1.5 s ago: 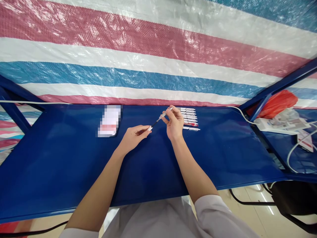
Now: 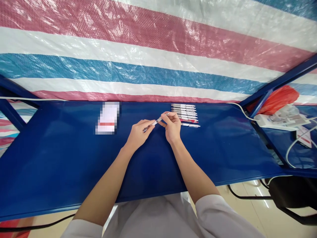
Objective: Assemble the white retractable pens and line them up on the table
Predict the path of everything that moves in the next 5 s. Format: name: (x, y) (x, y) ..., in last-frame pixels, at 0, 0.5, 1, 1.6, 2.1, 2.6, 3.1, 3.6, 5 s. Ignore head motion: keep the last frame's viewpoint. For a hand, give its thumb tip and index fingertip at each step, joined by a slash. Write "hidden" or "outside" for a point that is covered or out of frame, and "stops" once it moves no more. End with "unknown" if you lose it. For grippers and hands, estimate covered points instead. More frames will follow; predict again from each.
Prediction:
left hand: (154, 125)/(157, 121) (156, 129)/(158, 126) (156, 129)/(157, 126) (157, 130)/(159, 129) (158, 130)/(159, 128) (158, 129)/(160, 130) (158, 129)/(160, 129) (160, 130)/(159, 127) (159, 131)/(160, 130)

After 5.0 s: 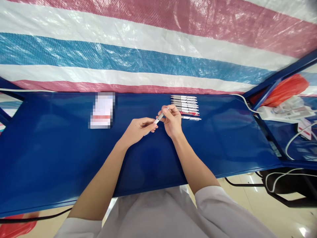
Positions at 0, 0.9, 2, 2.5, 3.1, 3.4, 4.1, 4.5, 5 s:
white retractable pen: (157, 121) (156, 122) (156, 122) (156, 121) (155, 120) (154, 118) (144, 110) (136, 109) (144, 110)
left hand: (158, 125)/(158, 124) (157, 125)/(158, 127) (156, 124)/(158, 124) (155, 123)/(158, 123) (155, 123)/(157, 123) (155, 121)/(157, 119) (148, 113)/(147, 111) (141, 109)/(139, 110) (137, 108)/(141, 109)
right hand: (163, 110)/(166, 110) (164, 112)/(164, 108) (165, 108)/(168, 110) (164, 108)/(164, 106) (163, 108)/(164, 107) (163, 107)/(164, 106) (165, 106)/(161, 105) (152, 115)/(153, 111) (161, 107)/(161, 104)

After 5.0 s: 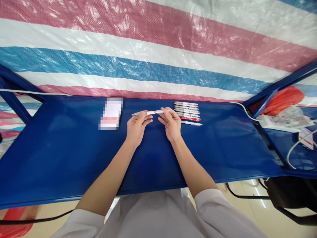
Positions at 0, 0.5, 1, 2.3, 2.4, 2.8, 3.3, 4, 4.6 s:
white retractable pen: (150, 113) (170, 114) stops
left hand: (145, 111)/(148, 112) (156, 124)/(157, 120) (152, 126)/(153, 117) unknown
right hand: (166, 111)/(166, 109) (187, 106)/(187, 104) (188, 112)/(185, 114) (185, 112)/(185, 116) (185, 113)/(185, 117) (185, 113)/(185, 118) (186, 113)/(185, 118) (185, 112)/(184, 119) (190, 112)/(184, 117)

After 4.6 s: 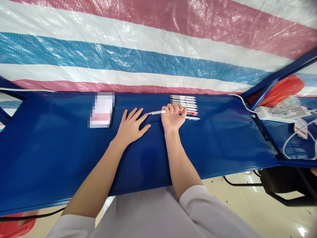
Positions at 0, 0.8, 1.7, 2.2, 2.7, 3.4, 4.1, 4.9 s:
white retractable pen: (165, 112) (164, 113) (161, 121) (178, 121) (183, 119) (182, 117) (183, 118) (184, 120)
left hand: (149, 124)/(148, 115) (149, 119)/(150, 117) (150, 125)/(150, 117) (152, 127)/(150, 115) (152, 128)/(150, 116) (152, 127)/(150, 116) (152, 127)/(150, 116) (142, 125)/(142, 116)
right hand: (186, 106)/(180, 112) (181, 104)/(175, 108) (162, 123)/(154, 123) (180, 123)/(175, 121) (185, 120)/(179, 119) (181, 119)/(177, 117) (178, 119)/(172, 118) (154, 120)/(150, 114)

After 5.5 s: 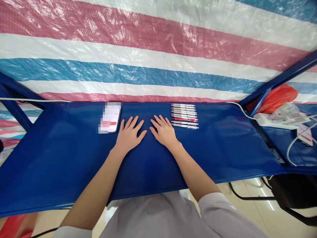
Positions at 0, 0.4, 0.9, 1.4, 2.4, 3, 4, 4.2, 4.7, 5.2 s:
bunch of white and red pens: (185, 115) (185, 115) (185, 115) (185, 115) (184, 114) (175, 117) (169, 117) (167, 117) (162, 116) (159, 118)
left hand: (145, 130)/(144, 121) (145, 130)/(144, 121) (145, 131)/(145, 122) (158, 128)/(160, 122) (182, 123)/(183, 118) (165, 118)/(171, 118) (160, 119)/(167, 116) (166, 120)/(166, 114) (161, 114)/(161, 109) (156, 118)/(160, 114)
right hand: (152, 128)/(151, 120) (152, 127)/(150, 120) (152, 127)/(150, 120) (171, 121)/(166, 113) (183, 109)/(178, 105) (176, 113)/(173, 108) (175, 113)/(171, 112) (174, 115)/(171, 111) (169, 115)/(165, 114) (170, 117)/(160, 111)

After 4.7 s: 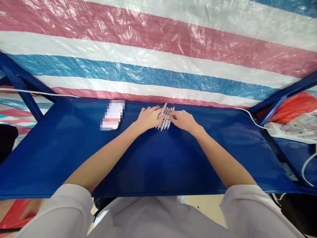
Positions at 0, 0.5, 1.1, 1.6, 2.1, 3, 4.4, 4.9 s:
bunch of white and red pens: (163, 117) (161, 119) (155, 119) (153, 119) (154, 117) (151, 113) (149, 111) (146, 112)
left hand: (163, 116)/(163, 110) (158, 119)/(162, 115) (163, 124)/(162, 111) (166, 128)/(159, 114) (164, 127)/(161, 112) (160, 125)/(162, 110) (155, 117)/(156, 106) (148, 122)/(151, 118)
right hand: (171, 117)/(167, 116) (172, 119)/(162, 112) (165, 126)/(160, 115) (166, 124)/(162, 114) (167, 117)/(164, 109) (163, 119)/(160, 110) (159, 118)/(157, 110) (151, 112)/(147, 107)

